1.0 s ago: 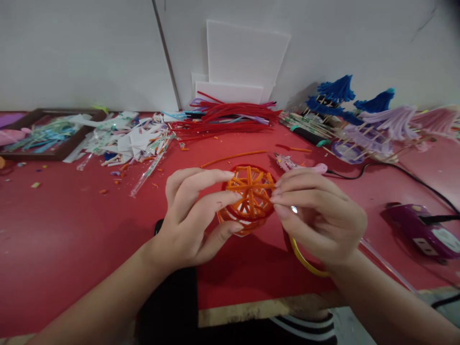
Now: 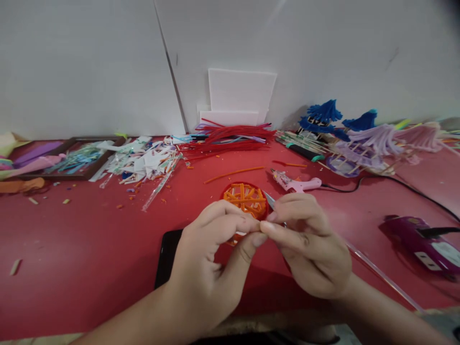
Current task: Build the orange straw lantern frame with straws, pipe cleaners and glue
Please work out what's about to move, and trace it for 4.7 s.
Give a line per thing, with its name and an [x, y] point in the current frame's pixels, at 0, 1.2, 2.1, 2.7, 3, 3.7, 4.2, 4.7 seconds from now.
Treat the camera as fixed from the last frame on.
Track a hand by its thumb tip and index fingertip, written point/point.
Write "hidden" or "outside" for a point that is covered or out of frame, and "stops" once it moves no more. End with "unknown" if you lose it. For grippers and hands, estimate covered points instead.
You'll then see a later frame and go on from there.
long orange pipe cleaner: [234, 172] [234, 172] [234, 172] [234, 172] [234, 172] [253, 191] [272, 211] [262, 216]
left hand: [260, 232]/[267, 241] [250, 245]/[231, 175] [240, 230]/[240, 225] [233, 225]/[235, 221] [229, 223]/[224, 195] [252, 242]/[225, 187] [248, 242]/[231, 206] [235, 222]/[236, 213]
right hand: [279, 234]/[256, 232] [282, 187]/[289, 214] [254, 225]/[248, 223] [252, 220]/[250, 222] [279, 188]/[272, 179] [234, 155]/[230, 157] [273, 220]/[260, 221] [269, 217]/[257, 219]

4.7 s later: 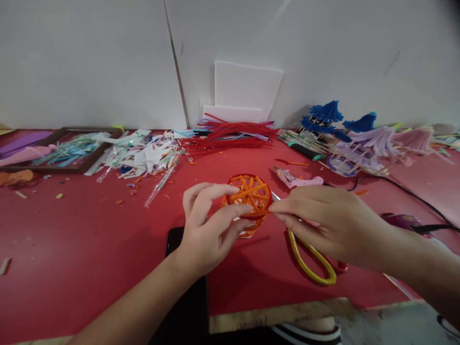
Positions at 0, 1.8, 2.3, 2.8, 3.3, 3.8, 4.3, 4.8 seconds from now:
orange and red lantern frame: [247, 204] [236, 205] [245, 211] [244, 208] [246, 206] [247, 206] [242, 214] [240, 215]
long orange pipe cleaner: [277, 211] [286, 196] [298, 160] [277, 135] [276, 135] [263, 154] [263, 169] [266, 158]
left hand: [248, 218]/[249, 209] [249, 227]/[221, 177] [230, 214]/[233, 175] [235, 211]/[221, 212] [224, 195]/[222, 195] [230, 200]/[229, 197] [227, 193]/[219, 203] [231, 193]/[232, 201]
right hand: [284, 212]/[270, 214] [264, 204]/[256, 212] [274, 173]/[260, 186] [253, 169]/[244, 187] [256, 170]/[248, 182] [249, 187]/[242, 199] [238, 187]/[233, 192] [234, 184]/[229, 191]

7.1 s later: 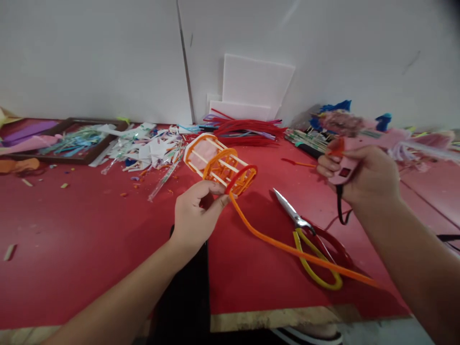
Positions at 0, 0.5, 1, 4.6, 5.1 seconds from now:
orange and red lantern frame: [220, 165] [233, 177] [243, 187] stops
long orange pipe cleaner: [297, 253] [302, 243] [299, 248] [302, 240] [301, 236]
pink hot glue gun: [363, 144] [344, 179] [321, 222] hidden hidden
left hand: [225, 195]/[225, 196] [238, 198]/[227, 197] [247, 208]/[233, 204] [253, 208]/[230, 205] [250, 205]/[227, 202]

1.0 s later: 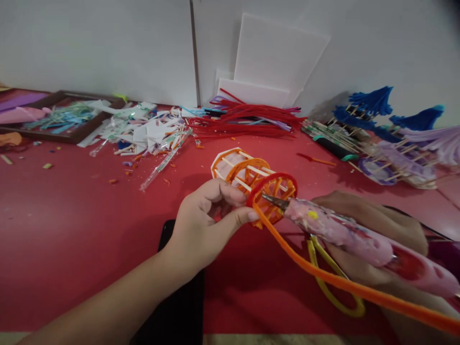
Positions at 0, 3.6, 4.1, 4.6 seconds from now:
orange and red lantern frame: [254, 184] [255, 186] [252, 184] [235, 169]
long orange pipe cleaner: [334, 281] [344, 274] [342, 267] [367, 188]
pink hot glue gun: [356, 240] hidden hidden [336, 171]
left hand: [258, 213]/[240, 206] [269, 214]/[236, 207] [264, 210]/[232, 203] [242, 185]/[219, 185]

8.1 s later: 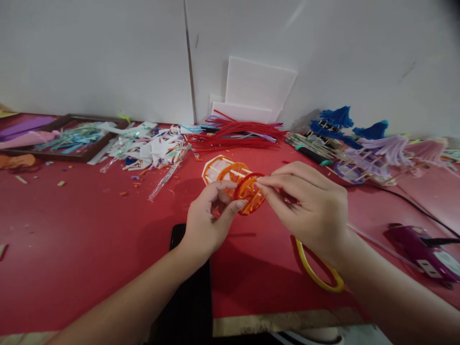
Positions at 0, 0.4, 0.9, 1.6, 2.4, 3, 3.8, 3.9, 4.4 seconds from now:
orange and red lantern frame: [234, 183] [233, 181] [230, 176] [232, 174] [234, 173] [239, 178] [246, 187] [249, 190] [252, 193]
long orange pipe cleaner: [263, 187] [261, 186] [262, 189] [263, 192] [268, 189] [271, 183] [280, 198] [283, 203] [281, 210]
left hand: [241, 200]/[236, 187] [239, 202]/[235, 189] [240, 203]/[239, 194] [243, 207]/[244, 197] [242, 207]/[241, 201] [242, 205]/[236, 199] [245, 206]/[244, 191] [244, 206]/[244, 190] [248, 206]/[248, 192]
right hand: [268, 182]/[256, 188] [268, 182]/[256, 185] [269, 184]/[266, 188] [268, 183]/[270, 189] [273, 184]/[288, 175] [276, 183]/[290, 174] [272, 188]/[273, 188] [272, 190]/[277, 193] [277, 198]/[283, 204]

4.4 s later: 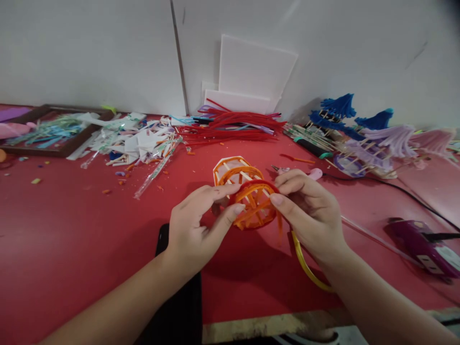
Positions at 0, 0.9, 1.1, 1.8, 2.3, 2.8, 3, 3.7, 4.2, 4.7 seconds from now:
long orange pipe cleaner: [277, 209] [281, 221] [278, 220] [284, 236] [272, 213] [274, 208] [285, 210] [272, 199] [264, 217] [263, 217]
left hand: [240, 205]/[241, 190] [246, 212]/[251, 202] [247, 214]/[252, 206] [242, 209]/[246, 204] [253, 221]/[249, 207] [247, 213]/[243, 213] [241, 205]/[235, 210] [240, 206]/[236, 208] [251, 219]/[249, 221] [250, 218]/[247, 221]
right hand: [272, 195]/[279, 202] [264, 203]/[256, 197] [263, 205]/[257, 201] [262, 204]/[256, 200] [262, 205]/[258, 202] [268, 210]/[264, 182] [294, 194]/[279, 197] [269, 200]/[273, 195] [265, 212]/[260, 213] [267, 212]/[261, 215]

